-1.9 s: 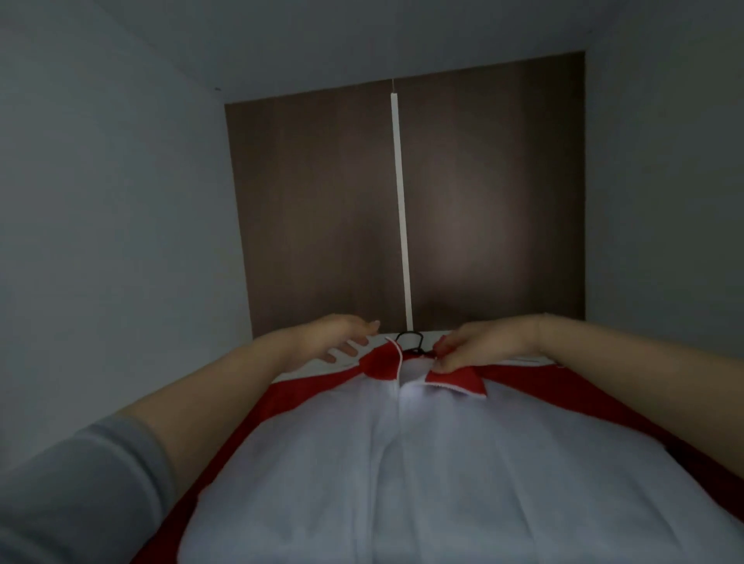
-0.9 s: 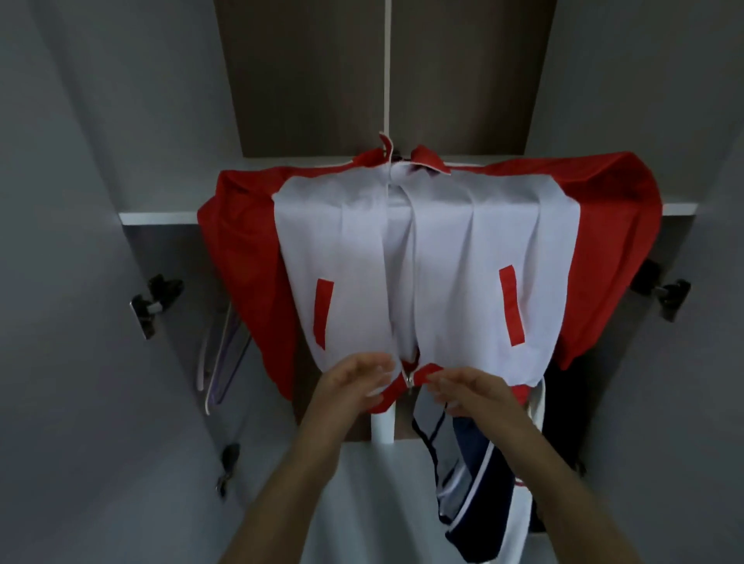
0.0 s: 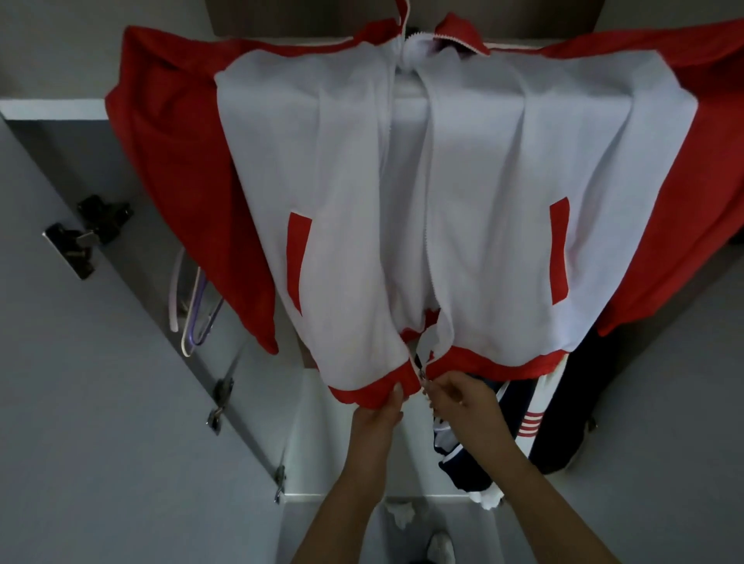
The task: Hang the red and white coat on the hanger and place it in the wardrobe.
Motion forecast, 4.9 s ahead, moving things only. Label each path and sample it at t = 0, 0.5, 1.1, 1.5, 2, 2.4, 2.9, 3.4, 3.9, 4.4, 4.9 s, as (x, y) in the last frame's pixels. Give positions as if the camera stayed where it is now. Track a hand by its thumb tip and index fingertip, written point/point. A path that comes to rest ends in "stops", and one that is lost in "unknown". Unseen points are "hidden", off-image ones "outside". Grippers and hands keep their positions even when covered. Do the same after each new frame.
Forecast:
red and white coat: (418, 186) (439, 236) (423, 239) (424, 243) (434, 216) (446, 180) (455, 170) (447, 176) (443, 152) (439, 129) (451, 168)
black clothes hanger: hidden hidden (418, 36) (426, 37) (429, 49) (424, 55) (419, 55) (423, 58) (410, 63) (403, 58) (404, 56)
left hand: (401, 383)/(397, 367) (428, 434)/(423, 454) (403, 333)/(376, 323) (424, 286)/(405, 305) (422, 227)/(404, 213) (477, 58)/(436, 69) (464, 78)/(446, 82) (459, 81)/(435, 95) outside/(426, 48) (444, 31)/(413, 38) (465, 50)/(428, 65)
right hand: (425, 384)/(425, 395) (454, 379)/(456, 396) (415, 248)/(434, 284) (427, 182)/(426, 211) outside (469, 17)/(493, 49) (471, 27)/(465, 46) (466, 4)/outside outside outside outside

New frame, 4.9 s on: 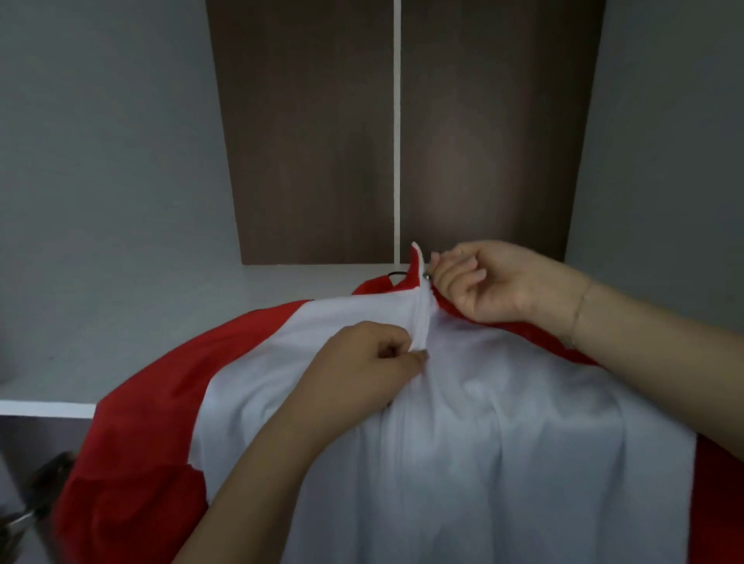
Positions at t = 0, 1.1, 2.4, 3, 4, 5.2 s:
red and white coat: (424, 454) (418, 428) hidden outside outside hidden
black clothes hanger: (398, 278) (401, 273) outside (471, 419) (475, 416) hidden
left hand: (425, 348)/(385, 375) (402, 327)/(385, 343) outside outside (441, 541)/(445, 525) unknown
right hand: (433, 263)/(437, 256) (432, 285)/(448, 309) outside (462, 484)/(450, 489) (465, 507)/(453, 501) unknown

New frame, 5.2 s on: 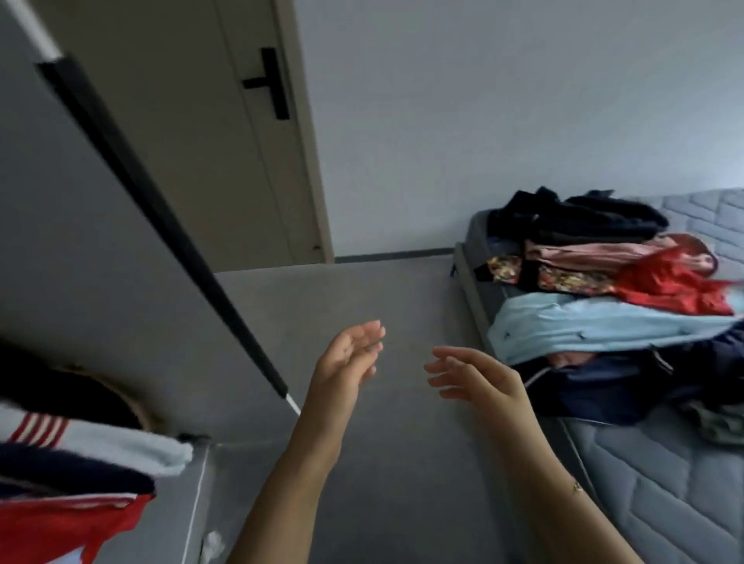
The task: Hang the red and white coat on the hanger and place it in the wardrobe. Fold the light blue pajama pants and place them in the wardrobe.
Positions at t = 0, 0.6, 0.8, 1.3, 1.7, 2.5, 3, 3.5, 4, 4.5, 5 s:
navy jacket with white zipper: (711, 363) (711, 363) (711, 363) (711, 363) (711, 363) outside outside outside stops
light blue pajama pants: (604, 324) (604, 324) (604, 324) (604, 324) (604, 324) (604, 324) (604, 324) (604, 324) (623, 325) (681, 391) (674, 453)
left hand: (374, 345)/(384, 325) outside (742, 354)/outside outside (703, 341)/(704, 331) (703, 398)/(693, 392) outside (699, 407)/(695, 394) (609, 350)/(611, 342) (727, 445)/(721, 450) (667, 510)/(657, 503)
right hand: (447, 362)/(430, 355) outside outside outside outside (732, 413)/(736, 401) outside (730, 421)/(723, 395) (697, 398)/(685, 384) outside/(737, 415) (743, 512)/(729, 504)

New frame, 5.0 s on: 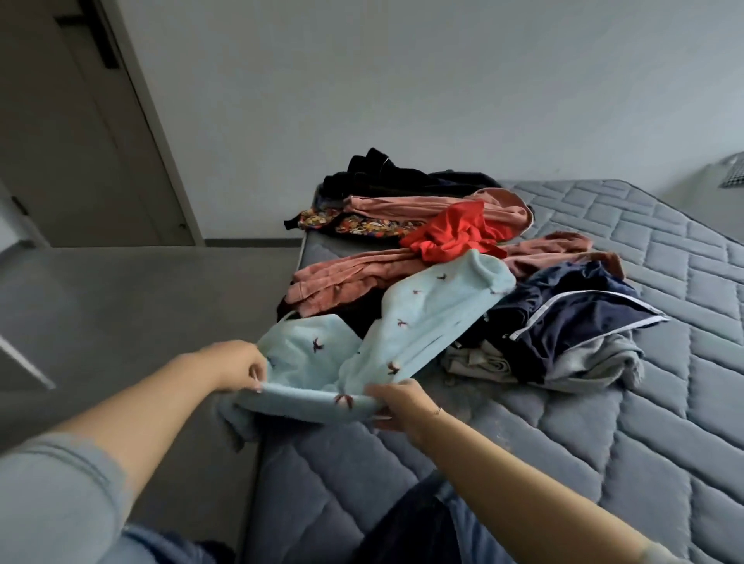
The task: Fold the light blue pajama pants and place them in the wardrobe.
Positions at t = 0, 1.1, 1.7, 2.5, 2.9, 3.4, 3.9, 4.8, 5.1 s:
light blue pajama pants: (360, 355) (371, 365) (413, 411) (376, 382) (373, 399) (369, 412) (482, 318) (512, 381) (476, 354)
left hand: (261, 389)/(262, 385) (392, 364)/(406, 352) (419, 361)/(420, 362) (323, 241)/(321, 234) (364, 321)/(356, 283) (350, 393)/(370, 387) (536, 279)/(545, 277) (431, 384)/(440, 368) (341, 280)/(335, 286)
right hand: (363, 390)/(368, 392) (482, 301)/(481, 305) (558, 447)/(602, 419) (488, 236)/(480, 224) (462, 335)/(466, 314) (473, 426)/(486, 381) outside (540, 410)/(524, 350) (442, 333)/(439, 290)

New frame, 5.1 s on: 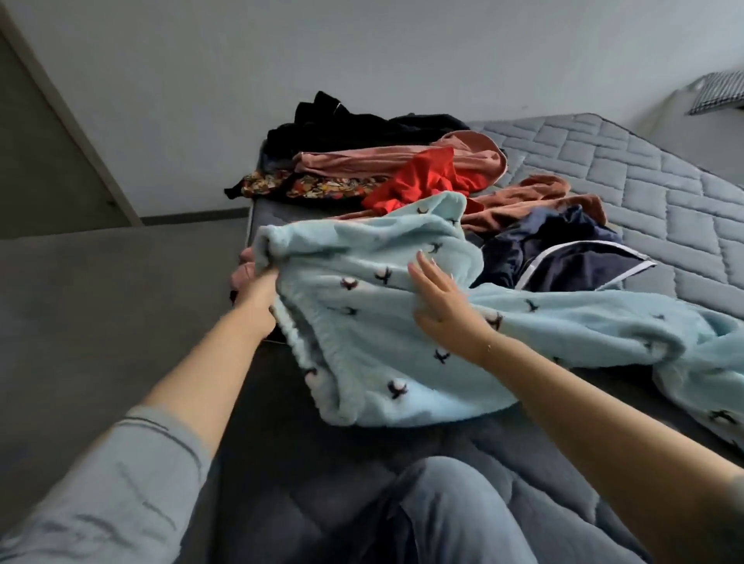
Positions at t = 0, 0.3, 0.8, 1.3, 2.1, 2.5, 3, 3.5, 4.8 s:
light blue pajama pants: (453, 326) (436, 326) (438, 343) (427, 347) (376, 355) (373, 357) (396, 366) (397, 363) (416, 394)
left hand: (286, 260)/(282, 267) (321, 368)/(288, 374) (258, 472)/(247, 468) (220, 449)/(211, 459) (593, 447)/(577, 404) (551, 416)/(552, 412) (589, 410)/(588, 402) (536, 349)/(528, 345) (721, 504)/(719, 485)
right hand: (415, 313)/(407, 262) (395, 374)/(376, 342) (439, 436)/(422, 383) (437, 426)/(433, 424) (689, 451)/outside outside outside outside outside

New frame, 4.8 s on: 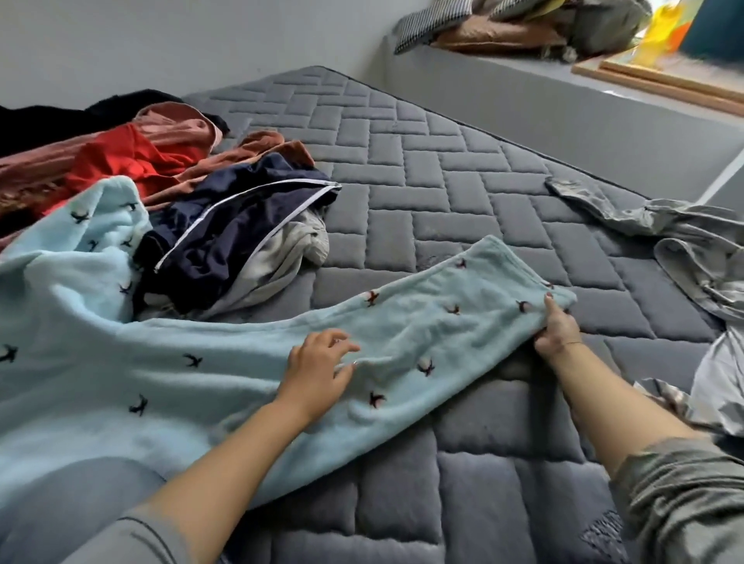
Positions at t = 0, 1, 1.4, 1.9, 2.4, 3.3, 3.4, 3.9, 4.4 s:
light blue pajama pants: (174, 390) (206, 387) (222, 382) (222, 382) (222, 382) (222, 382) (222, 382) (187, 360) (124, 391)
left hand: (357, 360)/(362, 345) (398, 347)/(387, 309) (407, 355)/(385, 306) (356, 321)/(345, 295) (344, 311)/(324, 281) outside/(8, 323) outside outside outside
right hand: (540, 292)/(538, 295) (555, 289)/(547, 291) (491, 258)/(467, 237) (439, 264)/(426, 238) (506, 283)/(511, 259) (104, 333)/(90, 322) (44, 317)/(29, 307) (7, 281)/outside outside

